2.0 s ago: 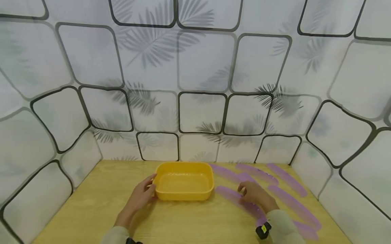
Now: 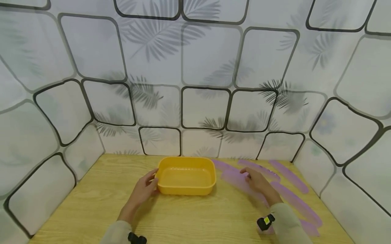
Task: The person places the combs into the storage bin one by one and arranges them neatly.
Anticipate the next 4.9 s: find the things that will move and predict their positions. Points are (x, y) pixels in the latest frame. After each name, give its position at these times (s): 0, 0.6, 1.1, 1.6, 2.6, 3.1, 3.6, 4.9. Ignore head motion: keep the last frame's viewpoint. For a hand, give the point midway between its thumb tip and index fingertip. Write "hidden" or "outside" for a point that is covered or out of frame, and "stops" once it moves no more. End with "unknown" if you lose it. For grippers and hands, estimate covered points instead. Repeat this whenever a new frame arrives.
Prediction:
translucent purple comb: (242, 184) (239, 177) (237, 173) (235, 170) (224, 168) (218, 168) (211, 170) (190, 175)
right hand: (242, 175) (241, 170) (238, 166) (238, 162) (222, 160) (216, 161) (209, 163) (189, 169)

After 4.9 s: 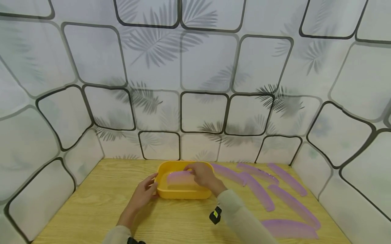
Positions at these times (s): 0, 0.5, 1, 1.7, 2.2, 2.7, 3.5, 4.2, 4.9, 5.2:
translucent purple comb: (189, 178) (185, 182) (185, 185) stops
right hand: (188, 173) (184, 177) (184, 179) (184, 182) (184, 182) (186, 179) (209, 174) (228, 176) (233, 172) (231, 171)

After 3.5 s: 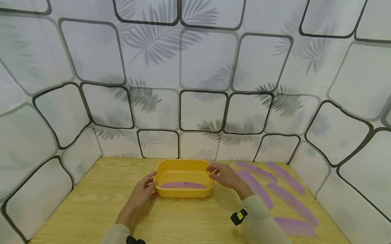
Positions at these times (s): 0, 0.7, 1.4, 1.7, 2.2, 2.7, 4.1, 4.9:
right hand: (208, 172) (227, 174) (232, 171) (230, 170) (228, 169) (227, 169) stops

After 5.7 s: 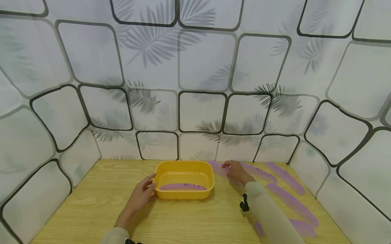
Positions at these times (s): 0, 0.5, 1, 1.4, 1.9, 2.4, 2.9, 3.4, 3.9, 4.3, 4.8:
translucent purple comb: (225, 171) (226, 172) (228, 172) (228, 169) (229, 166) (224, 164) (213, 164) (205, 167) (198, 168) (193, 169) (187, 170)
right hand: (226, 170) (225, 168) (226, 167) (227, 163) (227, 159) (220, 159) (211, 161) (203, 163) (197, 165) (192, 166) (187, 167)

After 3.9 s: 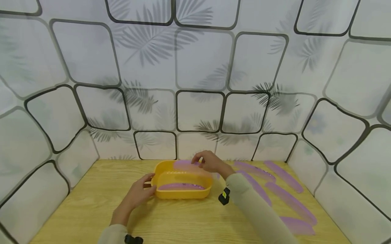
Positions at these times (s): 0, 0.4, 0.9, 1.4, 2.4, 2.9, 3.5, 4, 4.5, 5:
translucent purple comb: (197, 167) (191, 168) (186, 170) (184, 174) (182, 176) stops
right hand: (195, 165) (191, 165) (186, 167) (184, 170) (184, 172) (182, 170) (184, 169) (192, 168) (205, 169) (218, 169)

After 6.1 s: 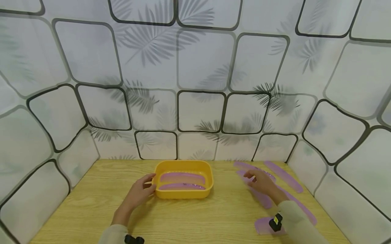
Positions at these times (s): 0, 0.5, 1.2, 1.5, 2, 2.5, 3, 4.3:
right hand: (245, 179) (250, 182) (251, 184) (251, 184) (251, 184) (253, 183) stops

